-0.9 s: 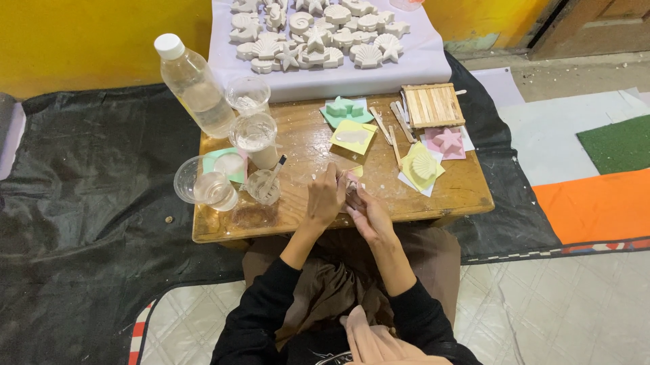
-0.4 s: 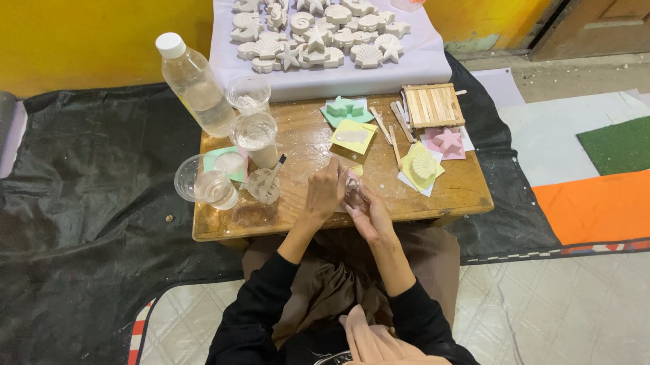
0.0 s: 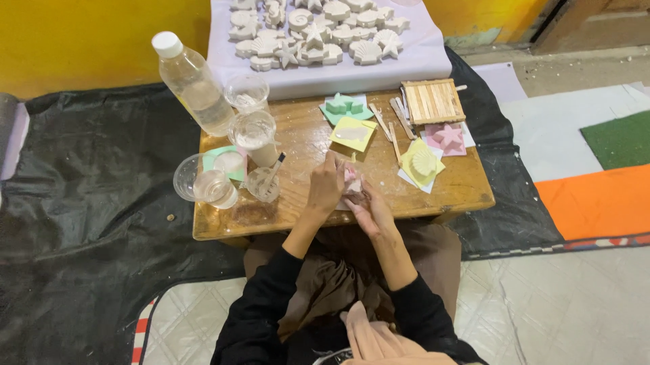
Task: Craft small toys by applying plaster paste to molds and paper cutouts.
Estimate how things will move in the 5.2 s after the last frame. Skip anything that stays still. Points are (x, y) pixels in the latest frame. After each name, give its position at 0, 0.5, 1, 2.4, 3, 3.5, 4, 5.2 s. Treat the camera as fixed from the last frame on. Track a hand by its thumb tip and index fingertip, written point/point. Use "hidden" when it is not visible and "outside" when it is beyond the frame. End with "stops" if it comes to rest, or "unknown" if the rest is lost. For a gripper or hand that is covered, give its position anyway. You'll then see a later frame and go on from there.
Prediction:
pink silicone fish mold: (350, 176) (331, 168) (323, 175) (323, 162) stops
white plaster fish: (353, 187) (346, 182) (354, 180) (343, 182) (342, 183) (336, 180) stops
wooden popsicle stick: (395, 144) (395, 144) (395, 144) (395, 144) (395, 144) (395, 144) (395, 144) (370, 144)
left hand: (350, 167)/(341, 169) (325, 161)/(320, 170) (311, 170)/(306, 172) (335, 181)/(330, 178) (337, 186)/(335, 180) (332, 184)/(328, 175) (328, 187)/(322, 175) (330, 191)/(328, 171)
right hand: (361, 177)/(353, 177) (358, 179)/(352, 177) (380, 173)/(366, 173) (360, 178)/(354, 174) (351, 187)/(356, 174) (343, 187)/(346, 181) (349, 186)/(346, 181) (373, 162)/(376, 158)

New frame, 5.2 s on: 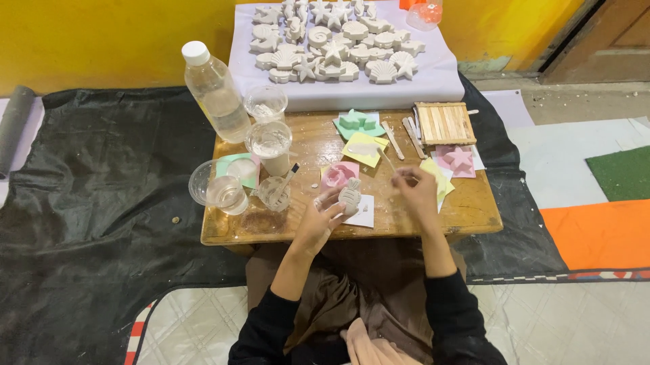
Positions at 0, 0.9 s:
wooden popsicle stick: (388, 161) (383, 197)
left hand: (347, 205)/(346, 185) (343, 190)/(365, 191)
right hand: (391, 178)/(393, 175) (387, 192)/(392, 184)

